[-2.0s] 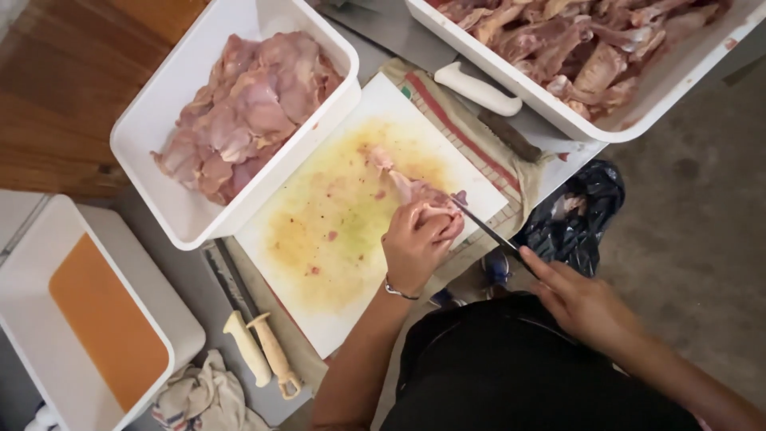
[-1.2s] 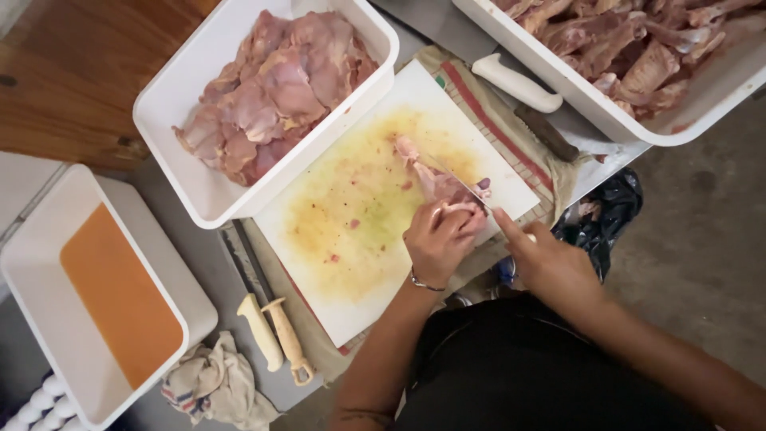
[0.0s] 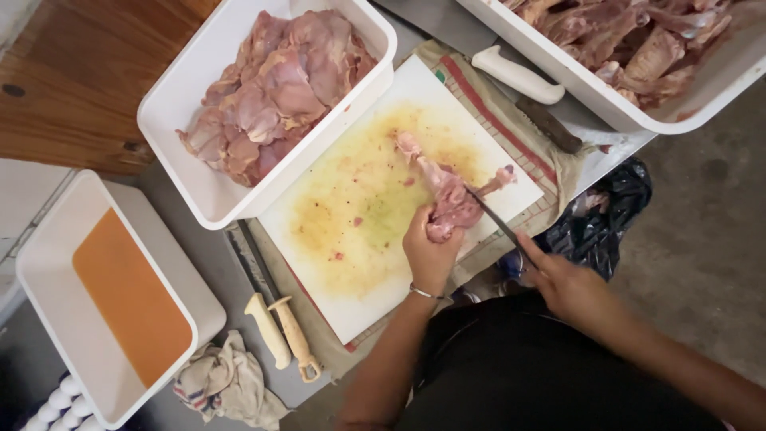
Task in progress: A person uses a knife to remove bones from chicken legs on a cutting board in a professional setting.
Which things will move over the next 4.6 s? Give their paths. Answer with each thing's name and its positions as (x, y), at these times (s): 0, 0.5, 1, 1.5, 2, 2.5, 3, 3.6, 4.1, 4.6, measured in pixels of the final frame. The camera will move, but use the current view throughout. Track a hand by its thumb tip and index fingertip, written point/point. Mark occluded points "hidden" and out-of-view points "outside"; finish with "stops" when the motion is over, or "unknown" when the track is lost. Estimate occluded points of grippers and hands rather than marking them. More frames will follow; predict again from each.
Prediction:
white-handled boning knife: (512, 236) (520, 253) (543, 251) (493, 243) (532, 224) (471, 182) (523, 217) (516, 216) (533, 225) (510, 227)
chicken leg meat: (452, 207) (449, 218) (470, 230) (432, 235) (449, 215) (460, 215) (450, 213) (459, 209) (460, 190) (452, 196)
chicken leg bone: (438, 176) (460, 195) (469, 196) (413, 199) (438, 166) (456, 166) (444, 180) (461, 178) (467, 175) (457, 167)
left hand: (458, 229)/(440, 213) (454, 166)/(433, 187) (472, 205)/(460, 193) (425, 212)/(392, 189) (445, 186)/(435, 173) (458, 198)/(449, 187) (431, 203)/(423, 206) (438, 190)/(439, 198) (473, 197)/(450, 160) (450, 187)/(430, 168)
right hand: (529, 277)/(521, 232) (547, 304)/(534, 258) (573, 298)/(557, 256) (529, 279)/(499, 243) (556, 266)/(544, 223) (501, 220)/(479, 181) (557, 257)/(533, 216) (544, 258)/(526, 213) (547, 263)/(540, 219) (525, 269)/(514, 223)

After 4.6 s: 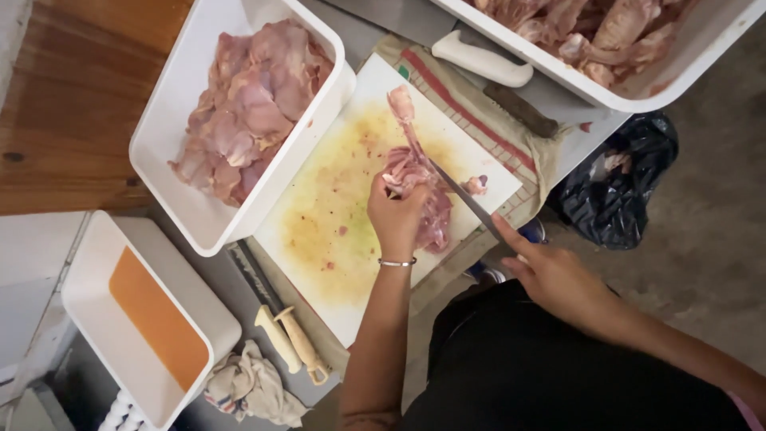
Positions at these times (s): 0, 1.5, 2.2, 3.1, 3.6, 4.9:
white-handled boning knife: (490, 224) (490, 218) (538, 219) (451, 181) (535, 204) (490, 207)
chicken leg meat: (427, 198) (424, 208) (410, 210) (446, 217) (418, 210) (381, 240)
chicken leg bone: (429, 168) (444, 173) (439, 173) (463, 169) (442, 168) (408, 176)
left hand: (423, 190)/(402, 171) (436, 199)/(422, 183) (412, 181)/(401, 148) (455, 204)/(445, 188) (412, 190)/(371, 158) (408, 221)/(381, 199)
right hand: (508, 265)/(493, 219) (502, 246)/(479, 200) (557, 259)/(541, 208) (489, 227)/(461, 184) (556, 237)/(534, 190) (532, 246)/(499, 207)

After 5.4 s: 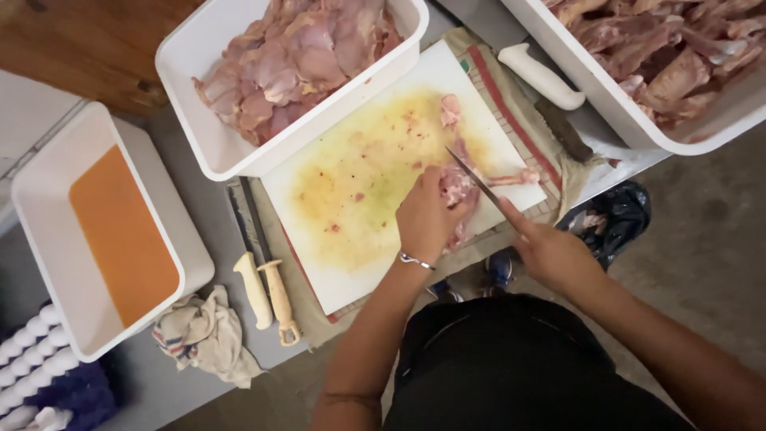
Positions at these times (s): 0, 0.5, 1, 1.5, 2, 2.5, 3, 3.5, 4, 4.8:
white-handled boning knife: (494, 199) (522, 214) (478, 193) (485, 193) (489, 189) (546, 220) (678, 250) (644, 231) (577, 207) (538, 266)
chicken leg meat: (457, 198) (462, 190) (464, 195) (459, 192) (457, 191) (429, 185) (460, 197) (463, 215) (431, 187) (425, 125)
chicken leg bone: (474, 172) (476, 175) (472, 173) (471, 168) (475, 166) (488, 163) (509, 43) hidden hidden hidden
left hand: (471, 200)/(446, 176) (467, 217)/(450, 180) (473, 214)/(454, 184) (472, 211)/(453, 180) (473, 205)/(454, 180) (432, 205)/(415, 170) (483, 82)/(485, 71) (495, 154)/(502, 150) (424, 203)/(437, 194) (430, 84)/(429, 111)
right hand: (515, 244)/(500, 199) (536, 254)/(526, 213) (508, 239)/(487, 194) (513, 240)/(492, 194) (539, 237)/(502, 198) (585, 265)/(560, 222) (662, 299)/(695, 258) (640, 266)/(662, 215) (578, 238)/(587, 179) (519, 295)/(556, 250)

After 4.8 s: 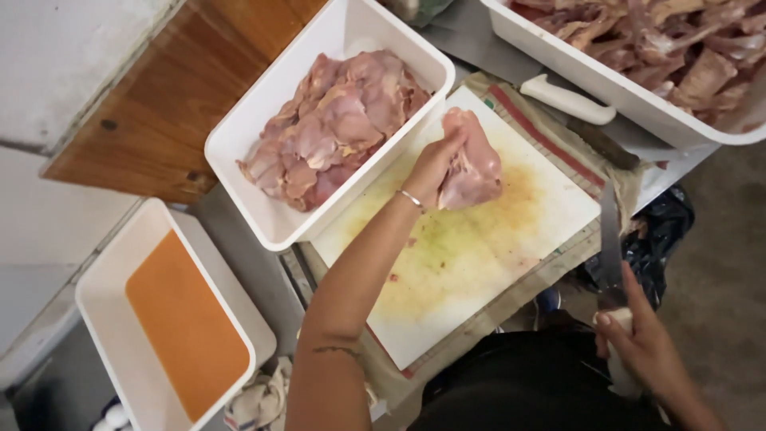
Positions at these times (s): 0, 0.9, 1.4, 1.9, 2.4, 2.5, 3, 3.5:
white-handled boning knife: (612, 283) (555, 262) (490, 221) (570, 308) (646, 315) (650, 314) (679, 298) (631, 266)
chicken leg meat: (470, 165) (512, 198) (504, 197) (494, 209) (500, 214) (504, 213) (447, 195) (365, 91)
left hand: (466, 128)/(467, 152) (497, 237)/(495, 223) (479, 244)/(479, 230) (452, 235)/(467, 230) (470, 221)/(451, 197) (483, 213)/(456, 210) (431, 192)/(429, 169) (372, 112)/(382, 87)
right hand: (601, 317)/(626, 263) (565, 278)/(546, 238) (500, 252)/(492, 221) (612, 370)/(590, 309) (657, 349)/(659, 293) (663, 348)/(664, 292) (694, 336)/(693, 284) (650, 300)/(637, 252)

